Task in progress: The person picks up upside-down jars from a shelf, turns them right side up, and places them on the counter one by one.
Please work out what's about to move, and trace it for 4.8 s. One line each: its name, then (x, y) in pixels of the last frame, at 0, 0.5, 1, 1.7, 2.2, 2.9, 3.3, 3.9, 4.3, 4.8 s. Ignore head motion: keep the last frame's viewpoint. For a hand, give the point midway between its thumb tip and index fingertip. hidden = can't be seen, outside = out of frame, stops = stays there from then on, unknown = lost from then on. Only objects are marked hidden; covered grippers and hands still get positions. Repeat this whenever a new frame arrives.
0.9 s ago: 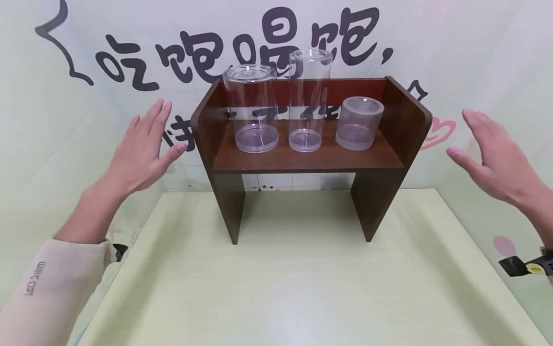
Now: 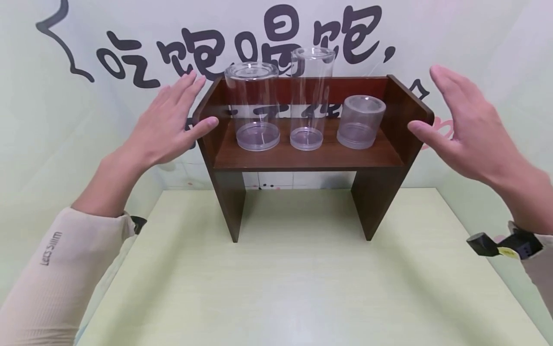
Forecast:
short frosted plastic jar: (360, 122) (360, 122) (360, 122) (358, 123) (358, 124) (357, 131) (357, 137) (347, 169) (328, 206) (312, 226)
left hand: (203, 98) (214, 102) stops
right hand: (413, 97) (367, 96) (344, 104) (341, 108) (342, 109) (343, 117) (347, 122) (342, 153) (321, 189) (306, 210)

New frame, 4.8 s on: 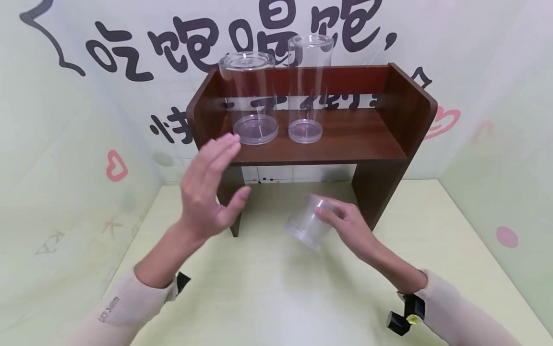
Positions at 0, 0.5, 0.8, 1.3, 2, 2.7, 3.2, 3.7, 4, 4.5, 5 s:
short frosted plastic jar: (312, 221) (311, 213) (311, 214) (307, 221) (297, 228) (277, 236) (261, 245) (247, 251) (241, 253) (237, 256) (234, 259)
left hand: (237, 164) (278, 204) (292, 219) (296, 221) (286, 225) (267, 231) (253, 237) (239, 241) (234, 243) (231, 247) (229, 252)
right hand: (306, 205) (312, 199) (312, 201) (309, 208) (308, 215) (324, 220) (345, 206) (377, 143) (385, 115) (389, 98) (383, 96)

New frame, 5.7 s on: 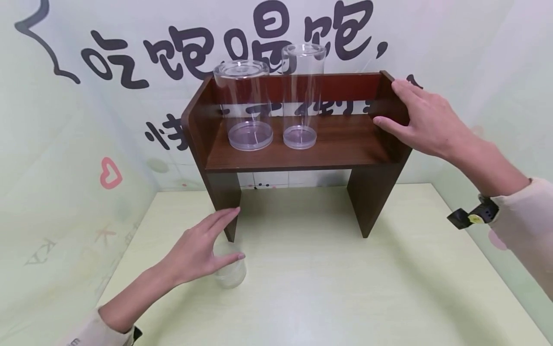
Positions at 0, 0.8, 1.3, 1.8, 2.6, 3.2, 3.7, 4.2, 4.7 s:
wide clear plastic jar: (246, 106) (246, 106) (246, 106) (246, 106) (247, 105) (245, 103) (242, 103) (237, 115) (236, 145)
left hand: (235, 232) (227, 148) (226, 96) (224, 74) (234, 72) (231, 70) (222, 70) (208, 82) (201, 118)

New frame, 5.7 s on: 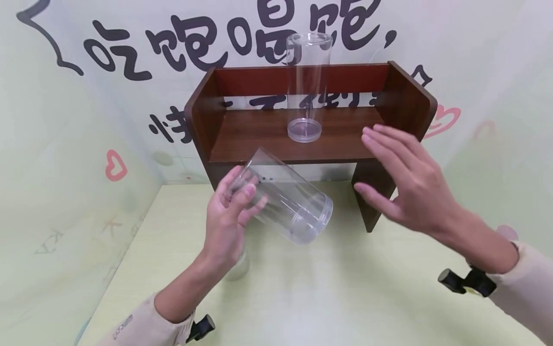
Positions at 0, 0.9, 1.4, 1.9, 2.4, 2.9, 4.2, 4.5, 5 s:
wide clear plastic jar: (282, 197) (294, 207) (300, 216) (305, 215) (315, 217) (332, 221) (376, 243) (381, 245) (381, 244)
left hand: (239, 176) (256, 194) (261, 208) (248, 206) (231, 177) (214, 122) (211, 103) stops
right hand: (351, 161) (315, 219) (320, 221) (327, 216) (330, 214) (339, 214) (368, 229) (371, 232) (372, 232)

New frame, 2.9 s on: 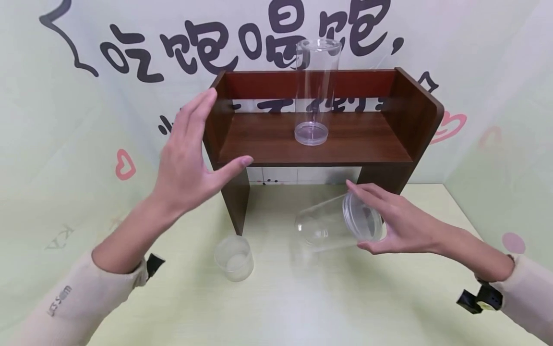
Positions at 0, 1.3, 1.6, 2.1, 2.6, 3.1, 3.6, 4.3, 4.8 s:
wide clear plastic jar: (338, 223) (381, 246) (386, 248) (386, 248) (393, 249) stops
left hand: (227, 124) (222, 105) stops
right hand: (345, 216) (373, 232) (376, 235) (377, 235) (370, 219) (357, 172) (349, 108) (327, 56) (311, 46)

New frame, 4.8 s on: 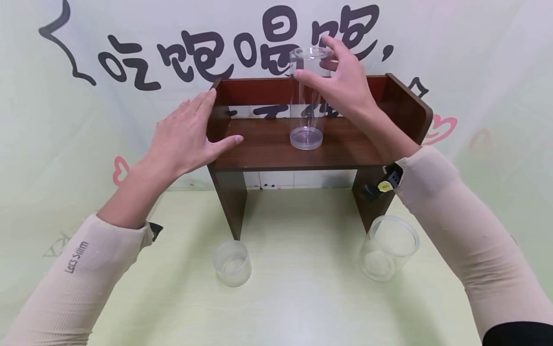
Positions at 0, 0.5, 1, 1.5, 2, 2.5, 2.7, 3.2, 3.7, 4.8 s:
tall narrow clear plastic jar: (309, 98) (310, 98) (321, 97) (330, 104) (330, 120) (331, 141) (331, 148) (327, 161) (320, 172) (302, 213)
left hand: (220, 112) (220, 113) (220, 112) (220, 112) (226, 114) (262, 165) (275, 176) (284, 183) (277, 191) (269, 214)
right hand: (303, 54) (303, 55) (327, 54) (347, 61) (355, 82) (365, 106) (367, 115) (360, 131) (357, 146) (369, 123)

